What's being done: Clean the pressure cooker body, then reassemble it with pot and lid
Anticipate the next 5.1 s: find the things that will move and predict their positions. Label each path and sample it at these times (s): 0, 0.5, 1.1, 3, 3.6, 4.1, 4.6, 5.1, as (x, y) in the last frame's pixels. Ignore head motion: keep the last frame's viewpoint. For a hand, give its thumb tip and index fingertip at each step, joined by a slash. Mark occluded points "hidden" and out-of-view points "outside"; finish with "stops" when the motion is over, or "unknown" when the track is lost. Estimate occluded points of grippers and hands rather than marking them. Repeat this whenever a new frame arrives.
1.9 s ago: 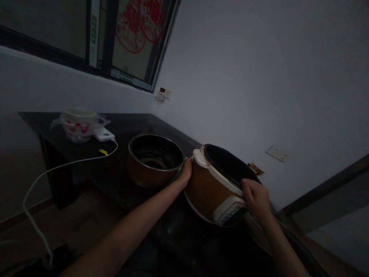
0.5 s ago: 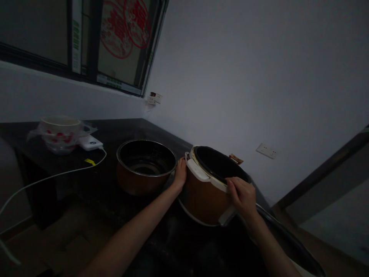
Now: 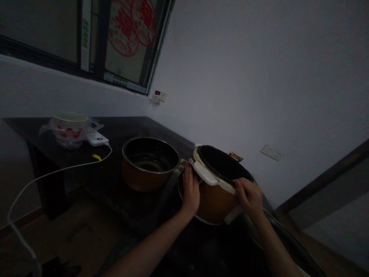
dark cleaning cloth with white edges: (194, 174) (192, 151) (196, 157) (184, 173) (185, 168) (185, 163) (189, 168) (192, 183)
left hand: (196, 178)/(192, 164) (190, 151)/(196, 150) (194, 163)/(197, 151) (185, 176)/(183, 167) unknown
right hand: (237, 183)/(231, 187) (231, 182)/(231, 188) (222, 175)/(223, 182) (230, 181)/(230, 191) (241, 188)/(238, 194) (242, 190)/(238, 194) (213, 180)/(215, 178) (218, 187)/(220, 181)

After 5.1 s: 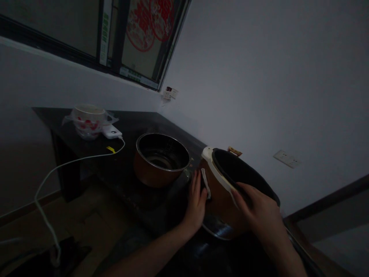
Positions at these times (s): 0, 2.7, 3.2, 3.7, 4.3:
dark cleaning cloth with white edges: (204, 184) hidden (199, 172) (201, 163) (207, 190)
right hand: (233, 192)/(234, 185) (250, 206)/(244, 197) stops

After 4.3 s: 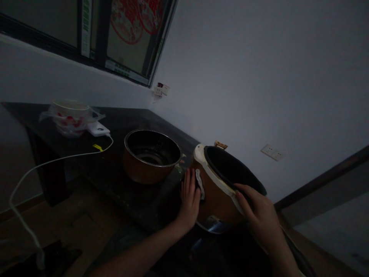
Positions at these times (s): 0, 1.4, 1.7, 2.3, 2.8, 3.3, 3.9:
brown and white pressure cooker body: (223, 189) (221, 187) (219, 181) (222, 184) (213, 183) (216, 185) (219, 186)
dark cleaning cloth with white edges: (197, 183) (213, 190) (201, 172) (209, 196) (215, 204) (203, 188) (194, 170)
left hand: (198, 189)/(195, 172) (216, 199)/(210, 176) (206, 179)/(200, 161) (215, 199)/(206, 176) (219, 208)/(208, 185) (209, 190)/(198, 172) (201, 167)/(194, 156)
right hand: (237, 194)/(232, 186) (234, 187)/(228, 184) (219, 172)/(219, 176) (249, 169)/(243, 159) (260, 174)/(249, 185) (263, 176)/(249, 185) (252, 175)/(238, 179)

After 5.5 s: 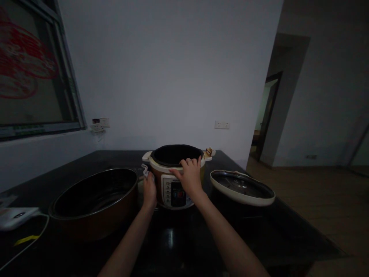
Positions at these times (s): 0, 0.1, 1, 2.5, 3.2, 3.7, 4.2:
copper-colored inner pot: (95, 204) (95, 204) (95, 204) (95, 204) (102, 203) (63, 175) (167, 123)
dark cleaning cloth with white edges: (146, 172) (147, 177) (243, 224) hidden hidden hidden (235, 223)
left hand: (150, 173)/(153, 170) (151, 178)/(154, 175) (232, 231)/(225, 199) (79, 196)/(94, 188) (69, 197)/(72, 192) (21, 148)/(31, 142) unknown
right hand: (172, 167)/(178, 166) (173, 168)/(178, 164) (252, 224)/(255, 214) (166, 226)/(161, 212) (134, 185)/(134, 178) (112, 159)/(115, 149) (189, 113)/(188, 108)

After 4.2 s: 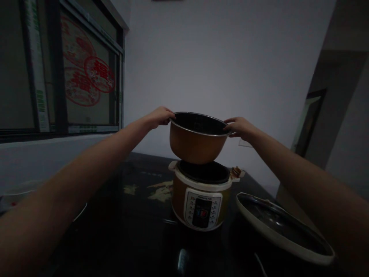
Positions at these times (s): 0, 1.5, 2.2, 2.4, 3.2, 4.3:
copper-colored inner pot: (199, 137) (204, 166) (202, 170) (202, 169) (201, 169) (207, 172)
right hand: (222, 131)/(220, 125) (227, 163)/(224, 160) (225, 170)/(223, 166) (225, 171)/(223, 167) (222, 171)/(223, 167) (306, 238)/(286, 226)

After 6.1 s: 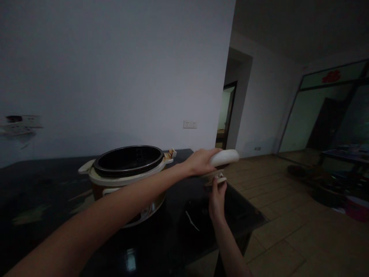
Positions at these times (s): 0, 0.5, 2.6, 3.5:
white-rimmed pressure cooker lid: (216, 164) (170, 114) (132, 158) (133, 160)
left hand: (216, 169)/(222, 151) (168, 97)/(166, 80) (97, 147)/(108, 145) unknown
right hand: (217, 179)/(221, 175) (191, 112)/(201, 107) (118, 145)/(125, 141) (116, 148)/(124, 140)

